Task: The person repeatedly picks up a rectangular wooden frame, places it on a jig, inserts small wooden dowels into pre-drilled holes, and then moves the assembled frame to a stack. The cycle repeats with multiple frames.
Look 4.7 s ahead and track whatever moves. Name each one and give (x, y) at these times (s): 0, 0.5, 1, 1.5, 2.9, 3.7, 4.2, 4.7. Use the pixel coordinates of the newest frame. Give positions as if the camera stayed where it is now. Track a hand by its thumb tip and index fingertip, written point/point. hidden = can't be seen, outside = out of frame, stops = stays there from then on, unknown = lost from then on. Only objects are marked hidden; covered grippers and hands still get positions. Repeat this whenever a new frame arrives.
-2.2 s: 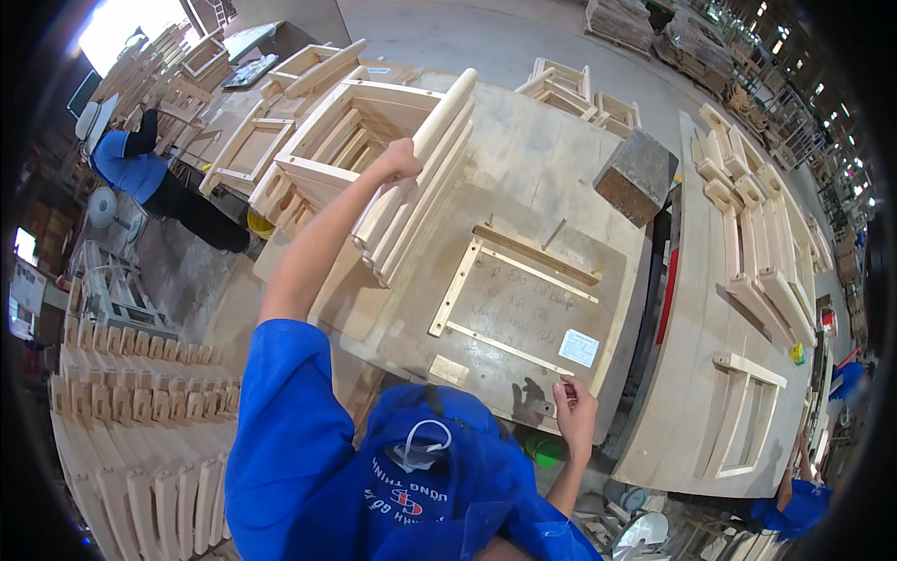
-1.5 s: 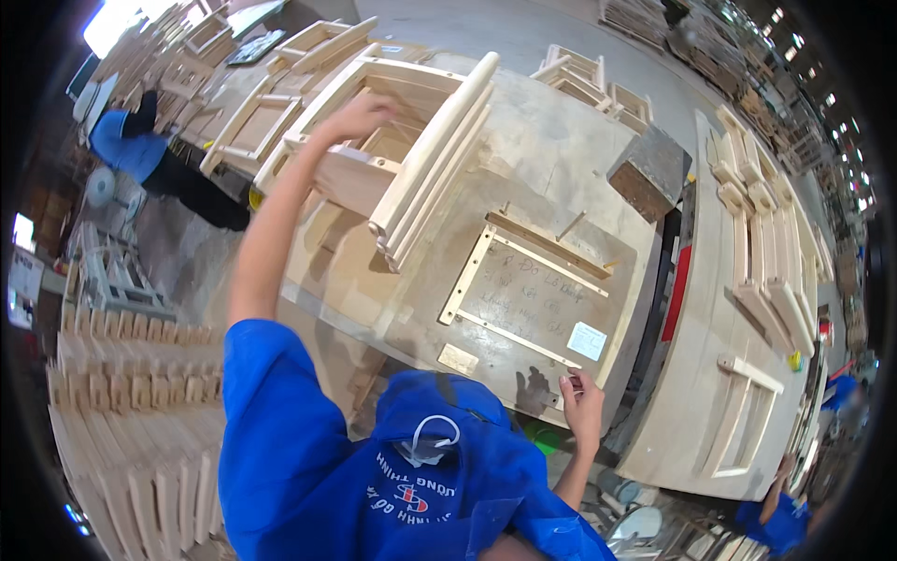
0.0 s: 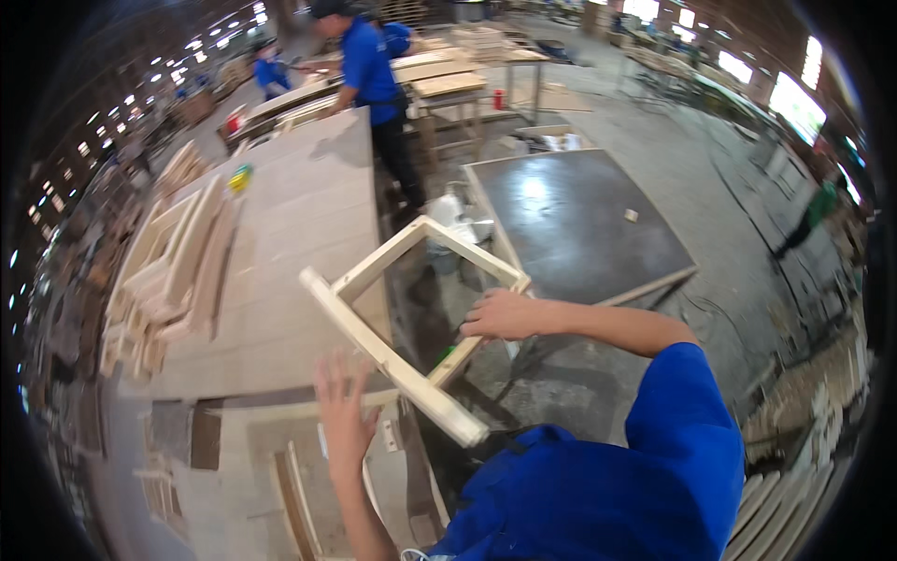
rectangular wooden frame with long curved rail: (418, 316) (602, 276) (602, 278) (606, 264) (620, 267) (408, 496) (345, 520) (351, 508)
left hand: (376, 409)/(366, 363) (583, 351)/(585, 336) (610, 327)/(609, 319) (594, 311)/(574, 295) (650, 269)/(642, 261) outside/(434, 559) outside outside
right hand: (485, 343)/(478, 332) (644, 278)/(643, 276) (634, 275)/(628, 273) (609, 251)/(612, 238) (624, 315)/(615, 323) (433, 390)/(431, 384) (352, 463)/(356, 449) (358, 465)/(362, 454)

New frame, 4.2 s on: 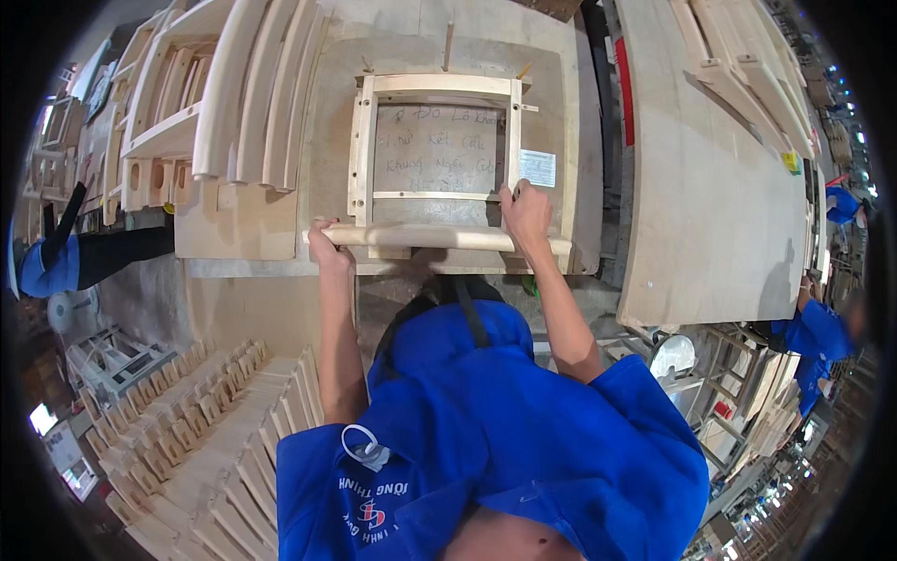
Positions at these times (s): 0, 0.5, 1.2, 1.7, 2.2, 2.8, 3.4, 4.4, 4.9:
thin wooden dowel stick: (448, 46) (448, 46) (448, 46) (428, 62) (413, 130) (398, 138) (399, 135) (490, 131) (484, 140)
left hand: (326, 219)/(331, 218) (322, 224)/(330, 222) (381, 120)/(352, 98) (382, 122)/(368, 98) (380, 121)/(372, 110) (383, 122)/(372, 111) (382, 121)/(366, 105) stops
right hand: (506, 189)/(521, 197) (499, 190)/(509, 199) (496, 87)/(473, 104) (439, 56)/(420, 66) (420, 147)/(422, 167) (397, 146)/(392, 158) (401, 140)/(395, 149) (492, 154)/(497, 163) (482, 159)/(482, 168)

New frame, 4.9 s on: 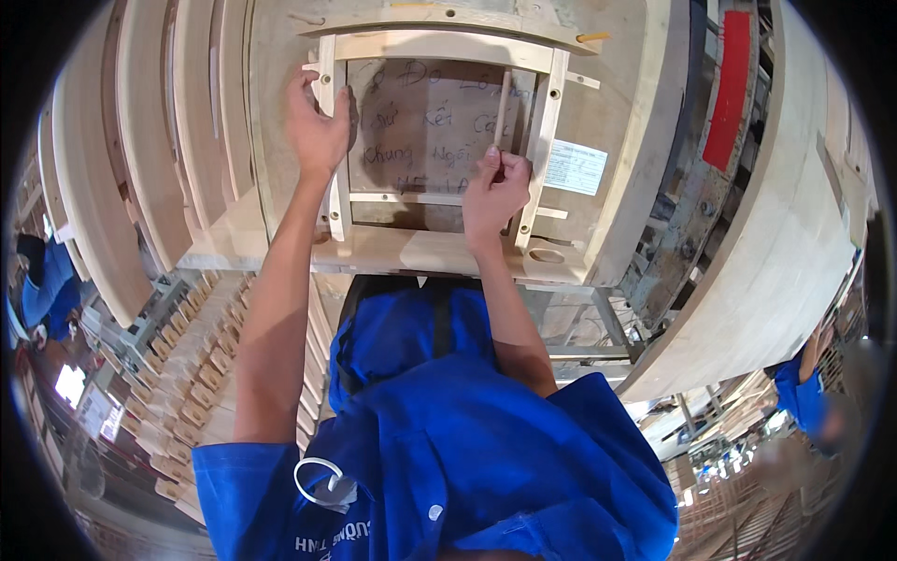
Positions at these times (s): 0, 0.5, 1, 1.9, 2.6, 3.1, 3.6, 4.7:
rectangular wooden frame with long curved rail: (437, 147) (436, 143) (433, 145) (437, 143) (443, 141) (415, 153) (420, 150) (410, 173)
thin wooden dowel stick: (500, 119) (501, 106) (495, 104) (499, 97) (430, 97) outside outside outside
left hand: (345, 90)/(314, 75) (345, 87)/(318, 72) (345, 87)/(318, 72) (346, 86)/(318, 71) (343, 88)/(319, 70) (389, 119)/(367, 98) (451, 258)/(438, 221) (430, 271)/(420, 248)
right hand: (494, 150)/(494, 160) (503, 124)/(505, 128) (501, 116)/(499, 118) (507, 94)/(499, 102) (447, 67)/(431, 84) outside/(462, 4) (519, 118)/(519, 119) (555, 167)/(590, 143)

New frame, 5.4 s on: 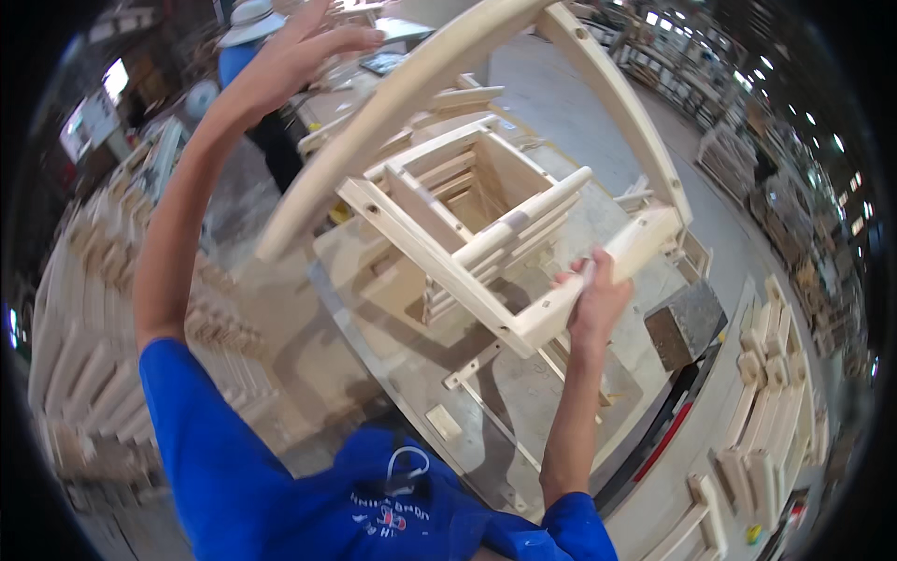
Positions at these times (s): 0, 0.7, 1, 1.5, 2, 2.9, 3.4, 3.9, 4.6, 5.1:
rectangular wooden frame with long curved rail: (498, 168) (474, 167) (474, 162) (488, 166) (471, 174) stops
rectangular wooden frame with long curved rail: (691, 526) (691, 526) (691, 526) (691, 526) (691, 526) (681, 558) outside outside outside outside
left hand: (377, 63)/(378, 21) (415, 150)/(430, 139) (413, 154)/(430, 141) (424, 178)/(450, 154) (417, 190)/(428, 176) (472, 313)/(515, 278) (554, 536)/outside outside outside outside
right hand: (597, 248)/(589, 254) (523, 199)/(542, 210) (523, 200)/(536, 212) (519, 206)/(526, 214) (512, 242)/(522, 244) (662, 532)/(673, 546) outside outside outside outside

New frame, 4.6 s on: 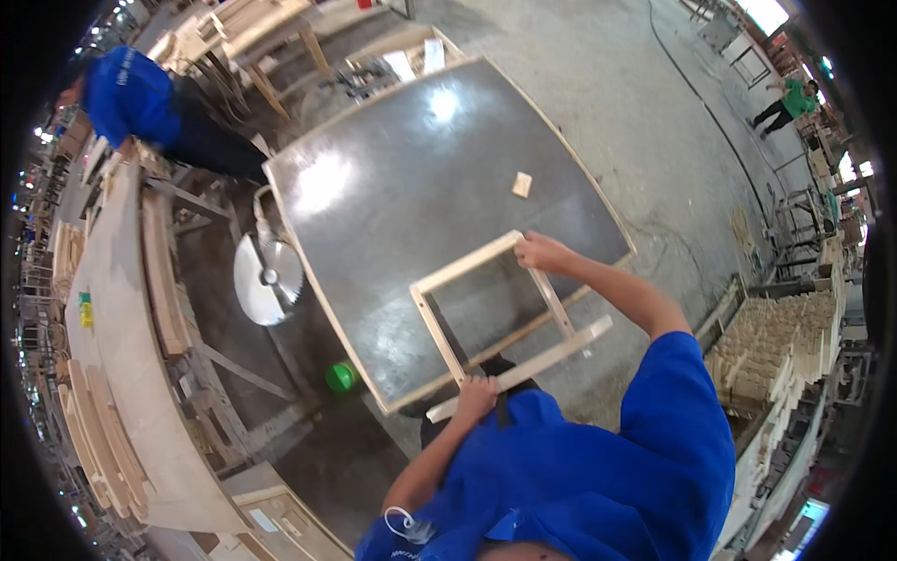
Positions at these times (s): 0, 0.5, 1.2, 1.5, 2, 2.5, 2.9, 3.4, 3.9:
rectangular wooden frame with long curved rail: (498, 316) (492, 293) (493, 291) (495, 292) (497, 295) (498, 286) (494, 298) (340, 513) outside
left hand: (492, 391)/(488, 389) (493, 370)/(488, 363) (493, 368)/(456, 352) (493, 364)/(457, 349) (445, 287)/(409, 279) (526, 305)/(499, 296) (542, 341)/(533, 331) outside outside
right hand: (528, 261)/(529, 263) (520, 244)/(516, 244) (505, 244)/(510, 218) (504, 245)/(509, 218) (535, 297)/(543, 267) (546, 304)/(551, 293) (542, 362)/(545, 365) (408, 465)/(406, 456) (325, 550)/(321, 540)

